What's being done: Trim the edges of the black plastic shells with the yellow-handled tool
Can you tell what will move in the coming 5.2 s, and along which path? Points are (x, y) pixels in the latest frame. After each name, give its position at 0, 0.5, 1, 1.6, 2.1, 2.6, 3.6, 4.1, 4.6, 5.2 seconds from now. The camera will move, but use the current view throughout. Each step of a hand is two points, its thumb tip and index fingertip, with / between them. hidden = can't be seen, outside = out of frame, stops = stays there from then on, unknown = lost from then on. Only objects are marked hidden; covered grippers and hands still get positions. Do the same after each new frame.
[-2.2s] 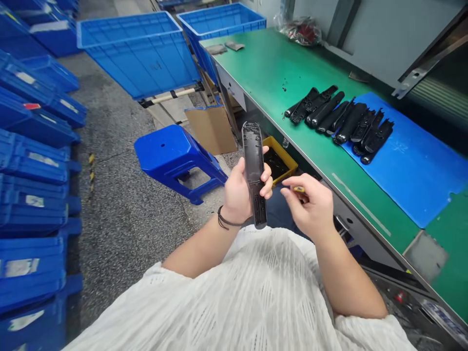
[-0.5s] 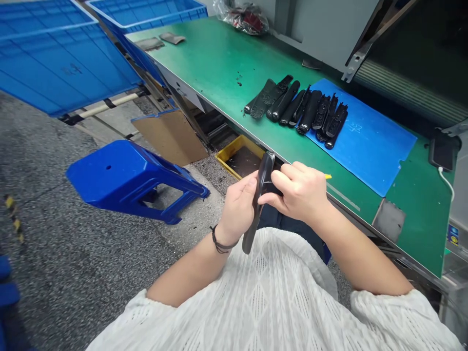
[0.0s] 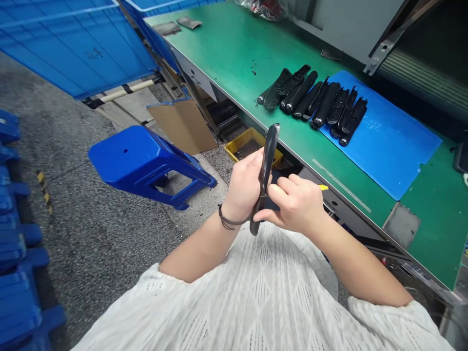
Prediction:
yellow-handled trimming tool: (306, 191) (299, 201) (297, 202) (257, 208) (277, 203) (320, 193) (340, 187) (352, 183) (332, 194) (327, 199)
black plastic shell: (265, 178) (261, 172) (242, 167) (229, 172) (257, 198) (265, 205) (271, 207) (275, 211) (277, 198) (277, 194)
left hand: (266, 148)/(276, 153) (258, 140)/(271, 144) (231, 144)/(243, 144) (225, 152)/(231, 151) (249, 178)/(252, 193) (263, 182)/(258, 197) (271, 187)/(272, 205) (275, 188)/(275, 207) (278, 169)/(275, 194) (270, 159)/(276, 189)
right hand: (252, 215)/(275, 197) (248, 231)/(275, 213) (247, 218)/(270, 220) (241, 212)/(241, 202) (263, 208)/(267, 205) (254, 222)/(278, 207) (283, 190)/(297, 184) (280, 189)/(304, 191) (271, 205)/(290, 199) (268, 210)/(286, 204)

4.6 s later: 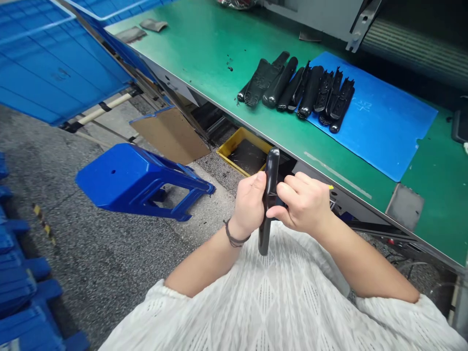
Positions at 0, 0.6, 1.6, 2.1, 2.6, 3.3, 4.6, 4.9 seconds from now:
yellow-handled trimming tool: (326, 188) (322, 194) (308, 209) (271, 193) (286, 172) (275, 192) (312, 82) (311, 55)
black plastic shell: (268, 201) (269, 196) (252, 178) (240, 177) (242, 179) (218, 173) (251, 76) (246, 55)
left hand: (264, 170)/(266, 196) (254, 161)/(267, 190) (234, 144)/(249, 169) (214, 145)/(230, 168) (212, 144)/(231, 168) (207, 147)/(212, 155) (284, 74)/(276, 65) (273, 52)/(267, 43)
right hand: (262, 210)/(284, 199) (260, 216)/(281, 205) (250, 237)/(274, 227) (265, 195)/(261, 184) (263, 167)/(267, 166) (274, 198)/(271, 189) (310, 80)/(304, 90) (309, 54)/(304, 66)

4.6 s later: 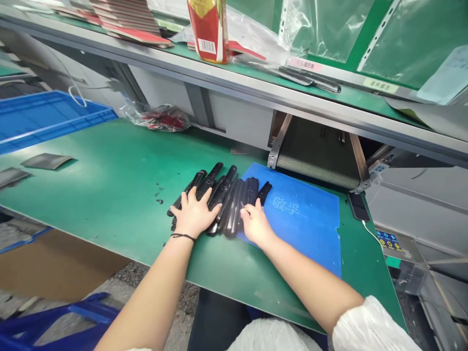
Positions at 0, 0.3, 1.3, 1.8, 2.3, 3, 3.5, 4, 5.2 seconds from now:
yellow-handled trimming tool: (245, 210) (238, 197) (309, 198) (355, 198) outside outside outside outside (238, 303)
black plastic shell: (187, 193) (179, 177) (173, 174) stops
black plastic shell: hidden hidden hidden (329, 189) outside outside outside outside outside
left hand: (219, 202)/(210, 189) (204, 189)/(198, 176) unknown
right hand: (242, 210)/(239, 217) (236, 198)/(234, 206) (317, 132)/(324, 130) (337, 196)/(339, 200) outside outside outside outside outside/(205, 319)

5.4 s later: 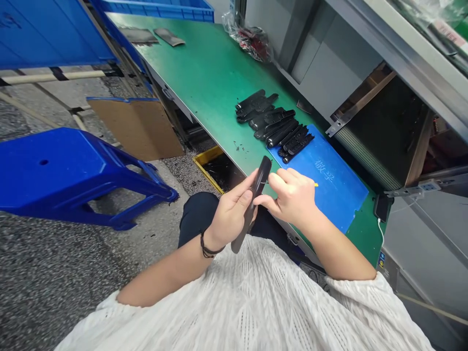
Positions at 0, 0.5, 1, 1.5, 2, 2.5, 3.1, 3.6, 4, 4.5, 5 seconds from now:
yellow-handled trimming tool: (312, 184) (298, 194) (295, 193) (291, 194) (282, 203) (255, 208) (268, 209) (301, 200) (305, 202) (285, 195) (297, 193)
black plastic shell: (252, 203) (248, 192) (249, 188) (246, 180) (234, 173) (224, 175) (246, 209) (254, 214) (254, 206) (253, 208) (253, 212)
left hand: (252, 189)/(258, 170) (246, 175)/(252, 161) (246, 171)/(252, 158) (243, 163)/(248, 151) (228, 153)/(234, 147) (215, 150)/(222, 159) (243, 188)/(241, 204) (253, 195)/(246, 209) (251, 186)/(251, 207) (256, 184)/(257, 203) (254, 187)/(257, 208)
right hand: (250, 200)/(273, 191) (239, 209)/(264, 201) (241, 205)/(262, 201) (235, 217)/(258, 204) (225, 223)/(249, 217) (238, 210)/(242, 193) (255, 218)/(252, 207) (242, 229)/(262, 216) (246, 219)/(269, 212) (288, 191)/(278, 193) (258, 198)/(280, 193)

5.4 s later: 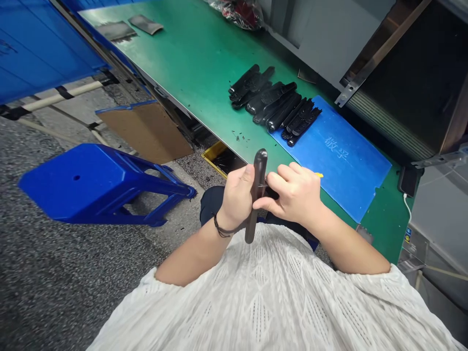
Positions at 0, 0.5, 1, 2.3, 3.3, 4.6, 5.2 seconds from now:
yellow-handled trimming tool: (316, 175) (303, 188) (299, 194) (256, 190) hidden (326, 178) (316, 178)
black plastic shell: (257, 195) (247, 178) (232, 171) hidden (256, 203) (267, 189) (268, 186)
left hand: (252, 161)/(257, 187) (235, 138)/(253, 168) (207, 127)/(231, 154) unknown
right hand: (249, 204)/(274, 189) (242, 222)/(267, 203) (242, 223)/(266, 212) (244, 192)/(247, 184) (248, 225)/(270, 209) (258, 201)/(281, 191) (274, 193)/(282, 194)

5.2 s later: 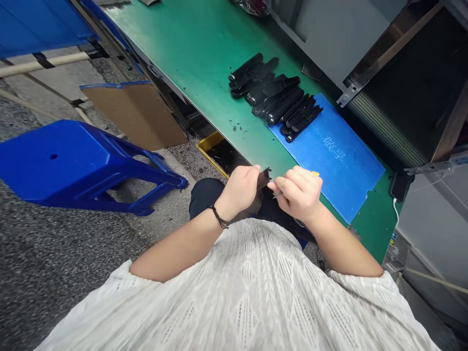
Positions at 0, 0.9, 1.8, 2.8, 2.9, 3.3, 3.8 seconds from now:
yellow-handled trimming tool: (313, 175) hidden (450, 156) (207, 182) (204, 188) (235, 179) (245, 211)
black plastic shell: (263, 178) hidden (284, 54) hidden hidden hidden hidden
black plastic shell: hidden hidden (379, 153) (164, 176) (169, 173) (189, 168) (194, 169)
right hand: (269, 187)/(276, 189) (419, 129)/(426, 128) (425, 148)/(420, 146) (181, 178)/(184, 174) (178, 194)/(184, 194) (224, 183)/(216, 168) (219, 217)/(214, 215)

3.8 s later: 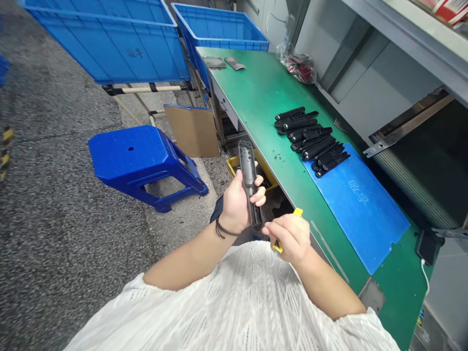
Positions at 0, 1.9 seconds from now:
yellow-handled trimming tool: (287, 230) (345, 181)
black plastic shell: (250, 185) (276, 201)
left hand: (240, 170)/(257, 171) (275, 187)/(280, 198)
right hand: (264, 230)/(263, 227) (280, 188)/(300, 182)

